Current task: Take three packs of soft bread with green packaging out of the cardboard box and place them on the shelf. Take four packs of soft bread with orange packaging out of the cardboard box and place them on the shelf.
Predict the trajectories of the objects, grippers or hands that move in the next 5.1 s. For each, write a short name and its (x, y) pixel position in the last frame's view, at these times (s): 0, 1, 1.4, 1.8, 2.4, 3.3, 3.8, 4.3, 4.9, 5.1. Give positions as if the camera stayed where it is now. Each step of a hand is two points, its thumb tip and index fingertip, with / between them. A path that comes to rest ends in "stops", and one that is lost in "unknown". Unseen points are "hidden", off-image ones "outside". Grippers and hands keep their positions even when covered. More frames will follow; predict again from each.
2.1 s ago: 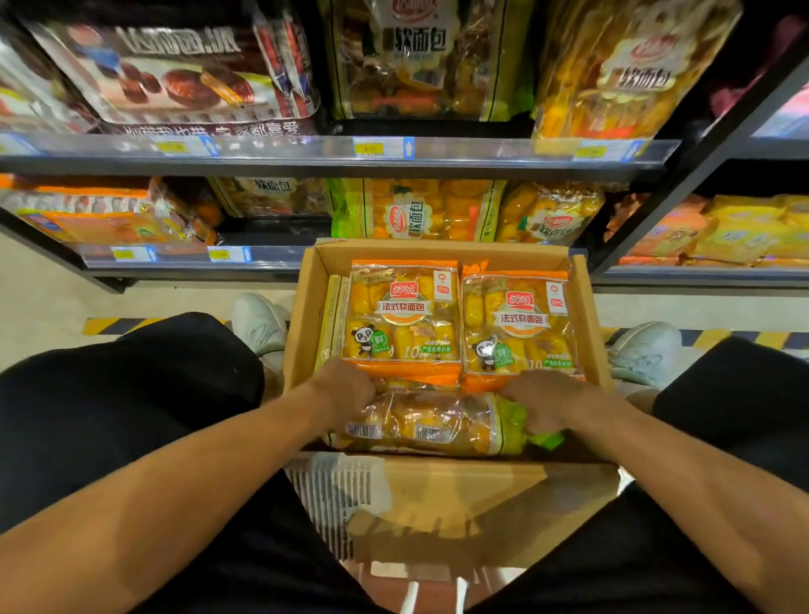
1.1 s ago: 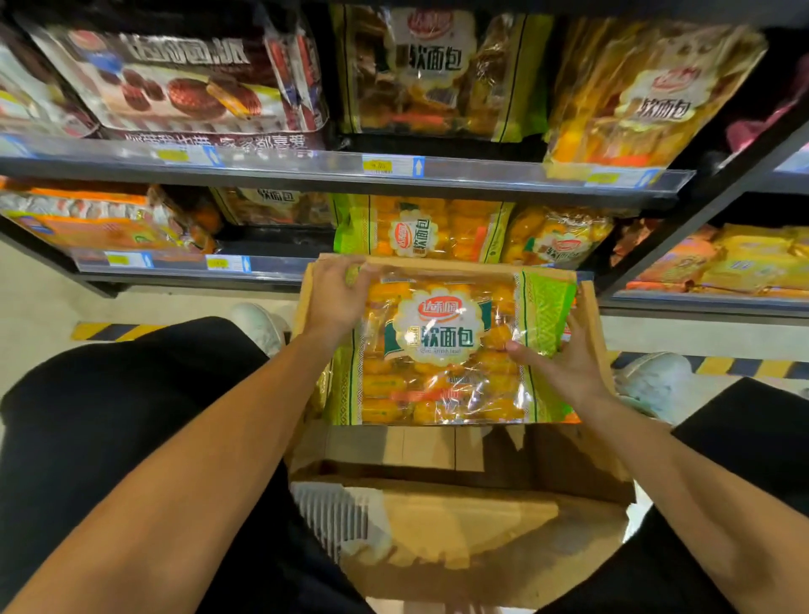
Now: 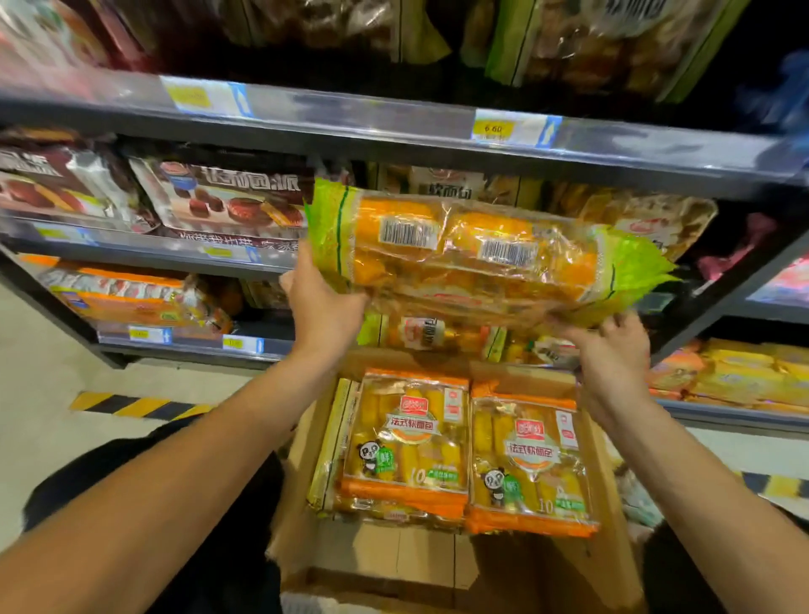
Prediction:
green soft bread pack: (474, 260) (457, 220) (447, 218) (450, 218) (449, 216) (449, 215) (453, 223) stops
left hand: (375, 289)/(338, 248) (382, 215)/(360, 217) (402, 241)/(400, 209) (411, 227)/(402, 196) (425, 262)/(443, 223) (420, 242)/(419, 209) (412, 365)/(423, 332) (396, 440)/(373, 384) (414, 417)/(371, 409) (414, 415)/(377, 403)
right hand: (539, 319)/(583, 302) (528, 255)/(560, 229) (489, 256)/(505, 216) (484, 243)/(506, 226) (487, 272)/(491, 231) (488, 247)/(498, 212) (535, 370)/(541, 320) (548, 469)/(557, 430) (515, 468)/(533, 446) (510, 457)/(537, 445)

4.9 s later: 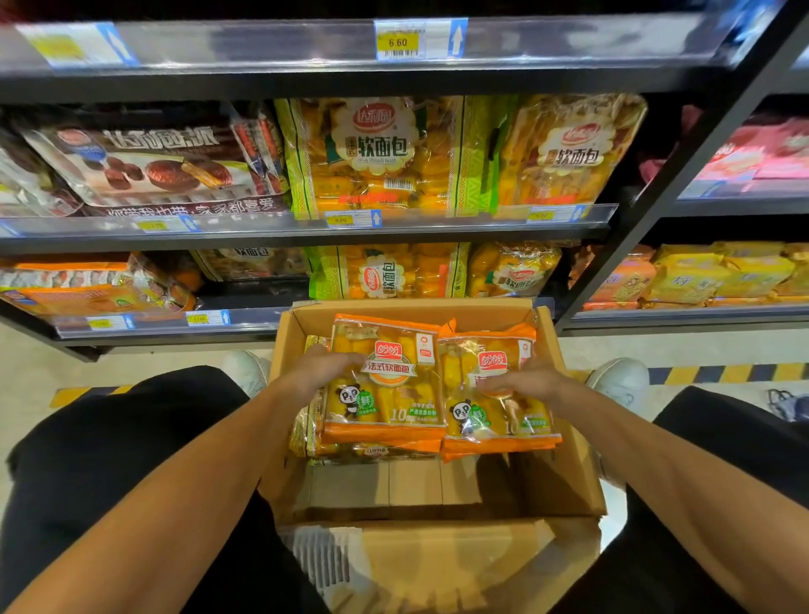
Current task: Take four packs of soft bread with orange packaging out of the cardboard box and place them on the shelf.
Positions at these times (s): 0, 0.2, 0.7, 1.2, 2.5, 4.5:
orange soft bread pack: (386, 380) (385, 380) (373, 373) (366, 372) (422, 157) hidden
orange soft bread pack: (494, 389) (495, 390) (479, 394) (474, 396) (685, 178) hidden
left hand: (374, 358)/(337, 359) (373, 356)/(341, 352) (386, 358)/(363, 341) (378, 353)/(350, 336) (413, 161)/(373, 123) unknown
right hand: (472, 388)/(494, 368) (468, 380)/(498, 367) (472, 383)/(491, 373) (482, 370)/(496, 367) (749, 166)/(733, 137) unknown

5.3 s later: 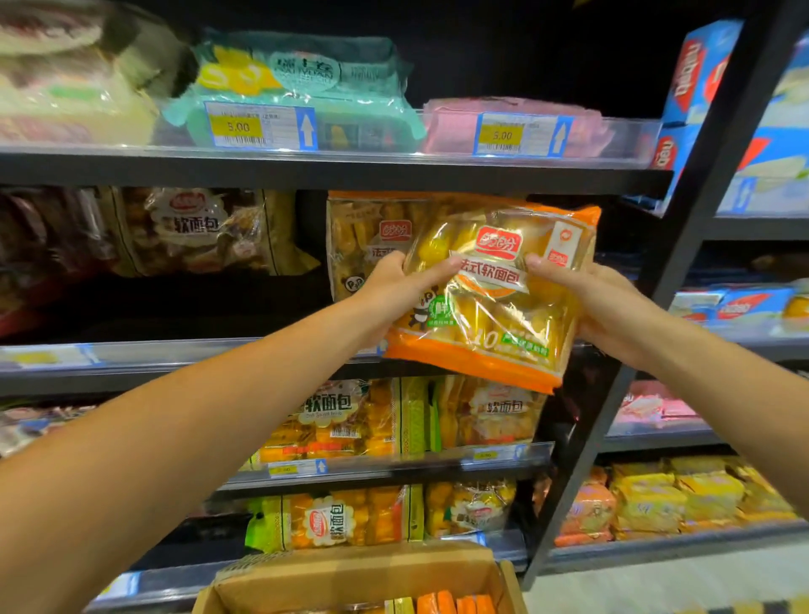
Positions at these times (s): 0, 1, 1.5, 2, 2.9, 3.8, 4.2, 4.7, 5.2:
orange soft bread pack: (493, 291) (504, 261) (505, 257) (490, 258) (500, 244) (503, 249) stops
orange soft bread pack: (436, 604) (436, 604) (436, 604) (436, 604) (436, 604) (436, 604) (436, 604) (436, 604) outside
left hand: (466, 258)/(437, 260) (466, 241)/(428, 253) (453, 269)/(428, 258) (417, 299)/(417, 254) (391, 299)/(393, 288) (377, 450)/(388, 385) outside/(370, 603) outside outside
right hand: (527, 270)/(524, 256) (516, 282)/(529, 265) (538, 255)/(563, 235) (464, 323)/(474, 244) (469, 296)/(468, 246) (462, 482)/(458, 408) outside/(455, 597) outside outside

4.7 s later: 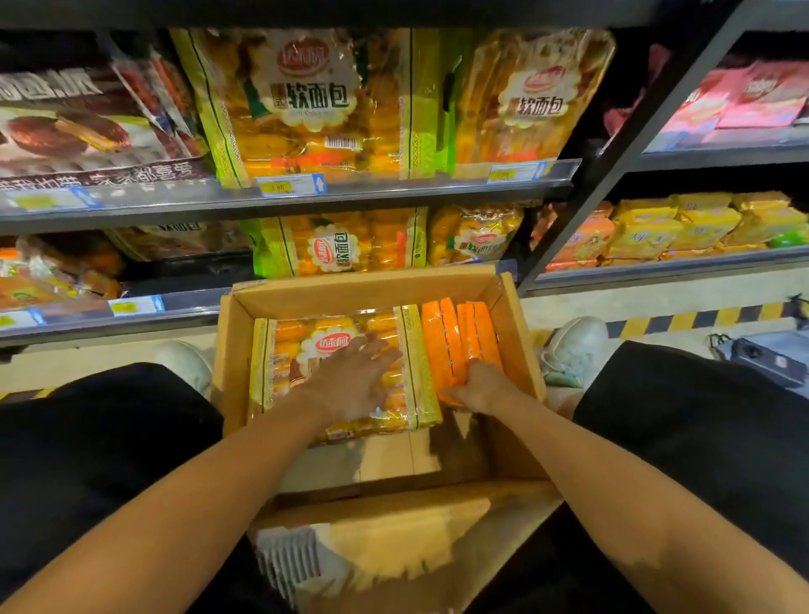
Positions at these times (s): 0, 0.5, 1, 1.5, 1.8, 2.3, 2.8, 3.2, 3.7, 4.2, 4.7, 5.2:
orange soft bread pack: (442, 344) (447, 358) (443, 320) (397, 322) (374, 313) (361, 326) (356, 314) (355, 290) (334, 206) outside outside outside
orange soft bread pack: (480, 335) (480, 335) (480, 335) (480, 335) (475, 353) (469, 348) (458, 347) (491, 344) (549, 233) (707, 58) (773, 36) outside
left hand: (389, 387)/(402, 344) (409, 373)/(408, 319) (418, 333)/(404, 298) (374, 334)/(368, 306) (358, 327)/(343, 305) (341, 335)/(323, 315) (346, 325)/(326, 310) (336, 300)/(322, 287) (284, 235)/(258, 204) outside outside outside
right hand: (441, 390)/(456, 382) (461, 343)/(459, 341) (512, 281)/(526, 287) (500, 277)/(484, 283) (444, 382)/(485, 348) (451, 404)/(488, 370) (460, 369)/(488, 356) (511, 298)/(523, 295) (667, 169)/(641, 185) outside outside outside

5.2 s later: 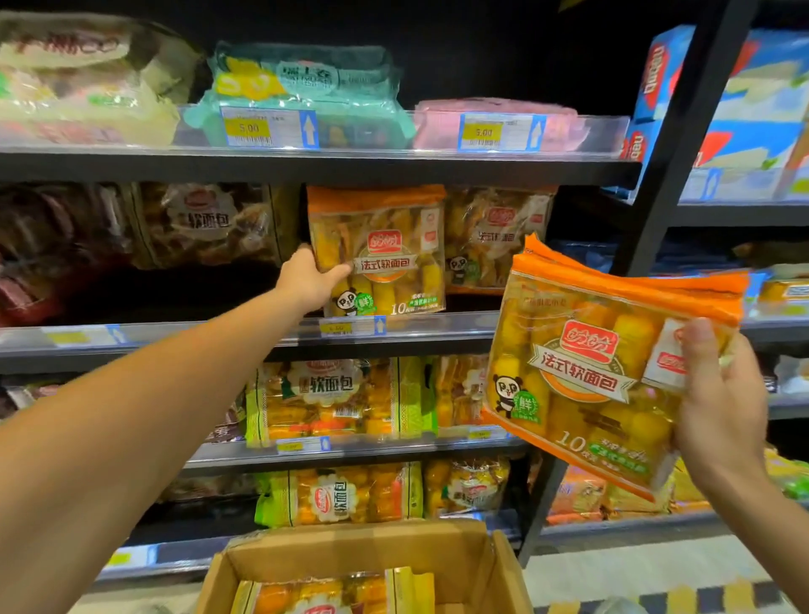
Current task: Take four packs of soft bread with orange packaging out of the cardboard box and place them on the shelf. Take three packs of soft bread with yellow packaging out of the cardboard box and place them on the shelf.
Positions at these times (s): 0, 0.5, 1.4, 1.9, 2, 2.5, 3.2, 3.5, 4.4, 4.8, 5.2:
orange soft bread pack: (379, 253) (382, 252) (376, 250) (376, 250) (376, 250) (377, 248) (385, 240) (387, 243) (399, 248) stops
orange soft bread pack: (609, 367) (557, 322) (559, 263) (524, 267) (529, 258) (524, 253) (506, 243) (509, 246) (483, 300) stops
yellow soft bread pack: (329, 599) (329, 599) (329, 599) (329, 599) (329, 599) (329, 599) (329, 599) (329, 599) (329, 599) outside outside
left hand: (350, 262)/(330, 258) (350, 266)/(306, 257) (493, 301)/(466, 250) (462, 304)/(440, 250) (454, 303)/(445, 251) (383, 297)/(402, 251) (412, 286)/(408, 248) (405, 284)/(402, 243) outside/(264, 552) outside/(257, 602) outside/(239, 610)
right hand: (714, 315)/(686, 320) (647, 270)/(625, 279) (554, 307)/(594, 262) (536, 277)/(582, 259) (545, 264)/(585, 258) (510, 286)/(549, 226) (460, 290)/(476, 248) (465, 282)/(476, 247) (411, 592)/(411, 524) outside/(409, 591) outside/(417, 603)

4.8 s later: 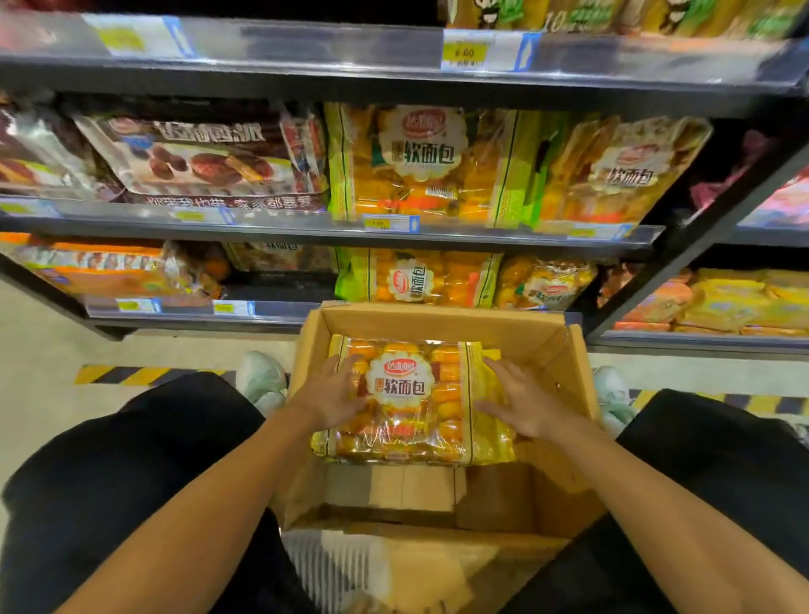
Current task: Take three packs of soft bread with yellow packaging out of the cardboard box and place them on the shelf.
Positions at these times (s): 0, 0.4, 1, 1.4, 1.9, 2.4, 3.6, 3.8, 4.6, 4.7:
yellow soft bread pack: (407, 399) (403, 397) (418, 405) (413, 397) (414, 321) (314, 73) outside outside outside outside
left hand: (370, 398)/(354, 347) (382, 399)/(337, 352) (382, 398)/(344, 376) (373, 376)/(335, 373) (316, 311)/(280, 277) (82, 119)/(19, 47) outside outside outside outside
right hand: (476, 403)/(486, 357) (445, 406)/(485, 367) (455, 415)/(472, 394) (466, 375)/(479, 365) (497, 333)/(519, 309) (462, 174)/(486, 166) outside outside outside outside

